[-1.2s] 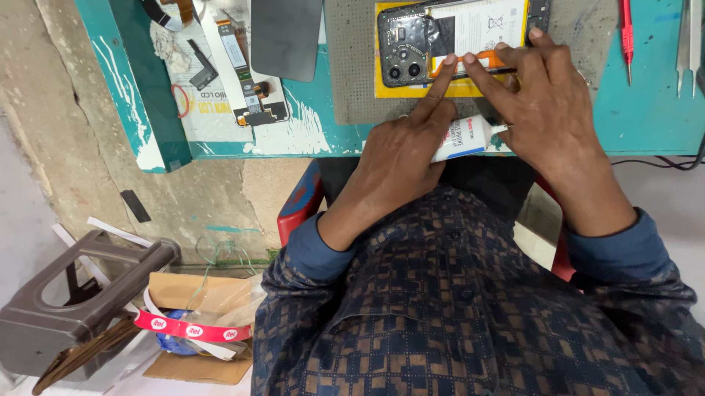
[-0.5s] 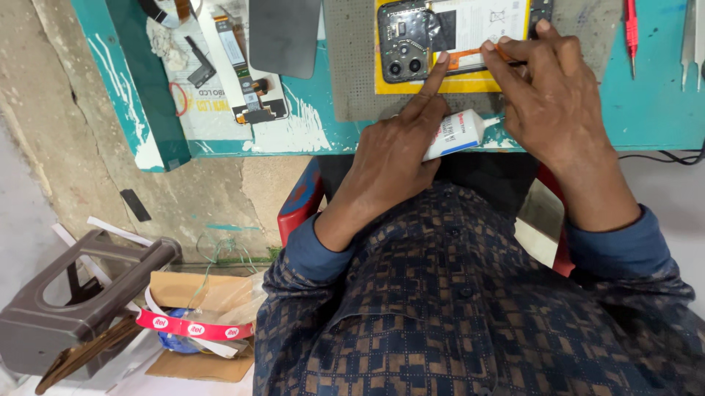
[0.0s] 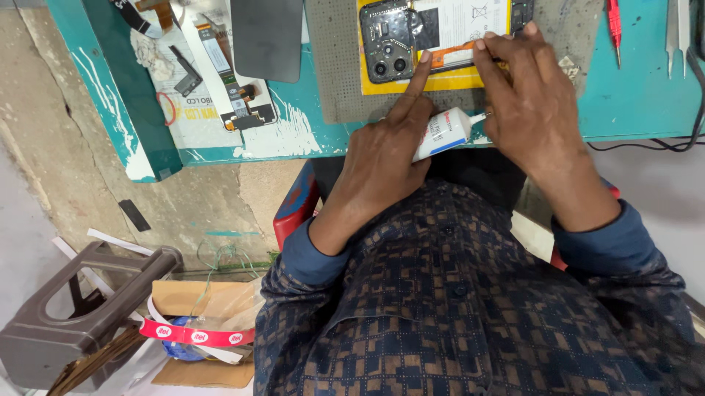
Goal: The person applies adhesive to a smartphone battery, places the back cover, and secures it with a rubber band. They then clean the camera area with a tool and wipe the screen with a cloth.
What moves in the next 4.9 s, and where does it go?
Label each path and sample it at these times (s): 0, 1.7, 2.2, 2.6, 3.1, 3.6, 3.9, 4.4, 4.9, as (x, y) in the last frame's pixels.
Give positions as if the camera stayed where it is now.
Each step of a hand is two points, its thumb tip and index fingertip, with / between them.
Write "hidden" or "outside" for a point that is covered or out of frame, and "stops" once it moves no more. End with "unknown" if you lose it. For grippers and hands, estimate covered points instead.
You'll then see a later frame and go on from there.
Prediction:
black phone back cover: (267, 32) (285, 5) (263, 20) (262, 50) (437, 63) (473, 26) (458, 32) (457, 37) (457, 40)
left hand: (418, 153)/(424, 116) (316, 35)/outside (292, 44)/outside (284, 87)/(176, 4) (476, 118)/(406, 16) (385, 91)/(325, 9) (391, 85)/(342, 10) (390, 88)/(353, 21) (388, 91)/(348, 21)

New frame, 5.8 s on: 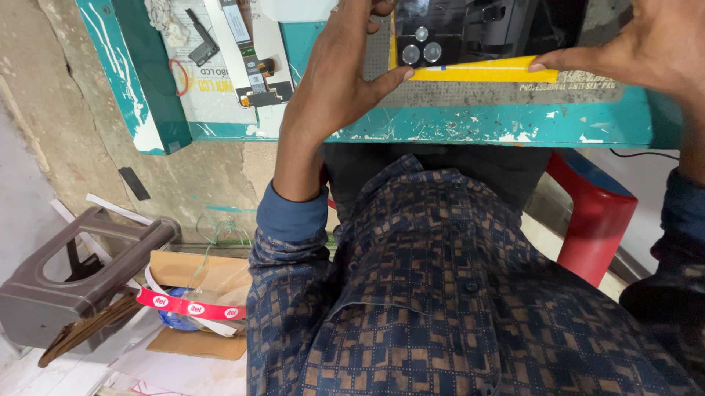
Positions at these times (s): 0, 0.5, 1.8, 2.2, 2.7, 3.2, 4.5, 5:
black phone back cover: (489, 24) (489, 24) (537, 29) (507, 37) (511, 40) (612, 34) (323, 23) (335, 11)
left hand: (410, 70)/outside (413, 69)/outside outside outside outside/(394, 2) (272, 67)/(264, 60) (224, 39)/(192, 7) (231, 7)/outside
right hand: (550, 75)/outside (549, 70)/(565, 4) (627, 22)/(547, 11) (627, 23)/(530, 67) (630, 26)/(532, 52) (690, 41)/(563, 24) (367, 32)/outside (409, 53)/(407, 18)

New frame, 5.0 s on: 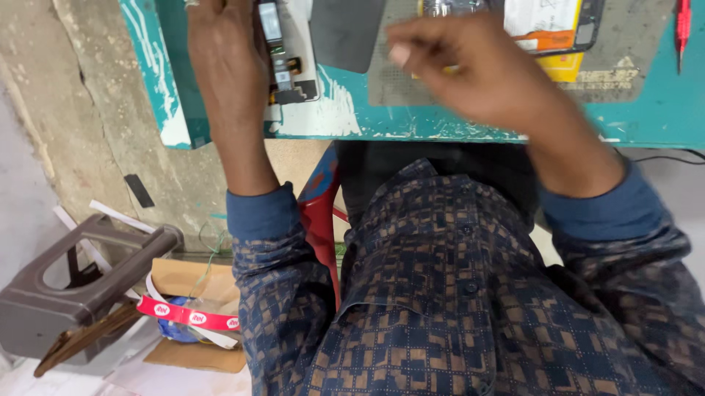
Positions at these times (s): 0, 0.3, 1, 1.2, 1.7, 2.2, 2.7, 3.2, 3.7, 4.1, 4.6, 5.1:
white and red adhesive tube: hidden hidden hidden (395, 134) (384, 136) (385, 133) (393, 136) (418, 161) (435, 170) stops
small white tube cap with pin: hidden hidden (370, 156) (393, 175) (392, 165) (397, 154) (504, 81) (560, 58) (510, 115) (496, 118) (492, 120) (490, 124)
left hand: (245, 18)/outside (227, 17)/outside (384, 162)/(368, 142) (405, 197)/(398, 164) (404, 177)/(388, 160) (411, 165)/(398, 149) (416, 161)/(394, 165) (431, 190)/(393, 191) (446, 200)/(403, 199) stops

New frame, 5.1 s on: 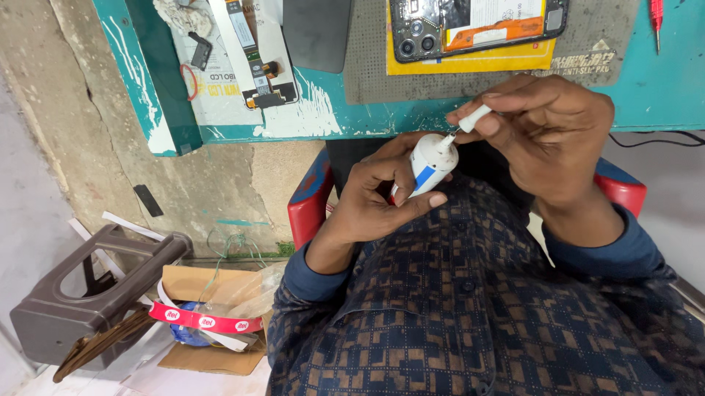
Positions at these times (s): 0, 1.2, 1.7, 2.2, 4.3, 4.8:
white and red adhesive tube: (428, 168) (442, 178) (428, 165) (199, 15) (198, 51) (198, 51)
black phone back cover: (316, 30) (316, 30) (316, 30) (316, 30) (337, 62) (374, 95)
small white tube cap with pin: (475, 118) (478, 161) (458, 156) outside outside hidden
left hand: (440, 199)/(400, 200) (450, 211)/(419, 207) (414, 198)/(407, 198) (221, 52)/(219, 41) (353, 54)/(326, 30) (387, 79)/(389, 57)
right hand: (486, 116)/(488, 100) (469, 175)/(485, 162) (456, 157)/(474, 157) (459, 164)/(476, 159) unknown

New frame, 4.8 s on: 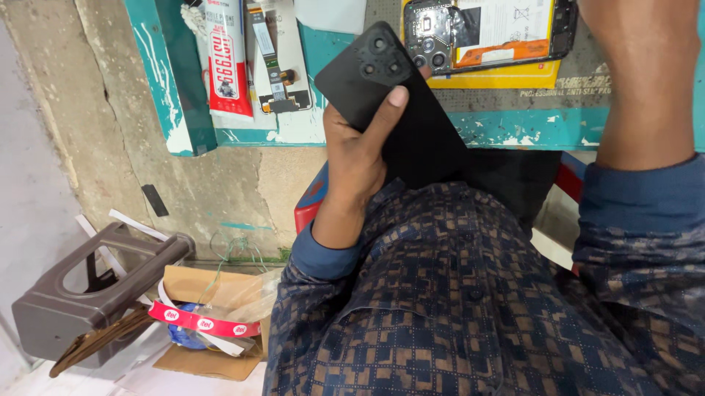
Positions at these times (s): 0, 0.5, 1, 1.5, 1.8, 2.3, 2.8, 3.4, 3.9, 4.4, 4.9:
black phone back cover: (394, 108) (417, 125) (441, 146) (449, 147) (447, 150) (448, 151) (441, 143) (438, 134) (432, 143) (437, 147) (424, 144)
thin metal scraper blade: hidden hidden (574, 74) (558, 88) (555, 68) (516, 53) (505, 57) (495, 55) (501, 100) (485, 81) (489, 65)
left hand: (401, 93)/(404, 73) (433, 107)/(433, 99) (461, 144)/(456, 127) (469, 149)/(461, 129) (469, 151)/(461, 132) (473, 147)/(420, 66) (464, 145)/(429, 72) (458, 138)/(448, 90) (447, 133)/(410, 84) (453, 135)/(420, 78) (434, 132)/(399, 79)

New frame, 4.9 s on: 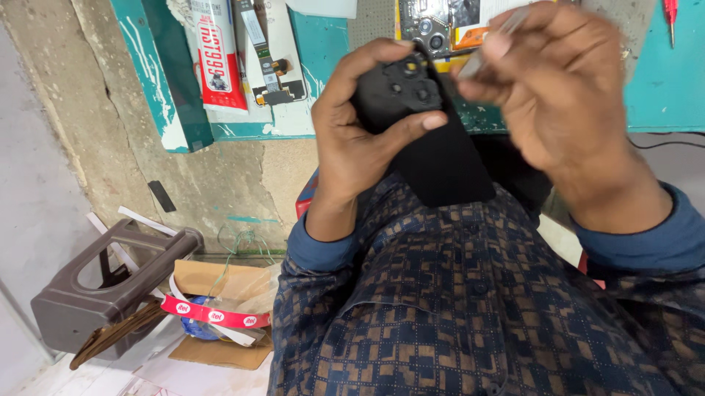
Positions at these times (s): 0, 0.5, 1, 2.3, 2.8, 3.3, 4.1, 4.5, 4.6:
black phone back cover: (424, 132) (357, 114) (364, 101) (496, 47) (498, 47) (515, 20) (497, 24) stops
thin metal scraper blade: (492, 44) hidden hidden outside outside outside hidden hidden hidden
left hand: (436, 120)/(398, 63) (351, 83)/(293, 42) (367, 81)/(302, 35) unknown

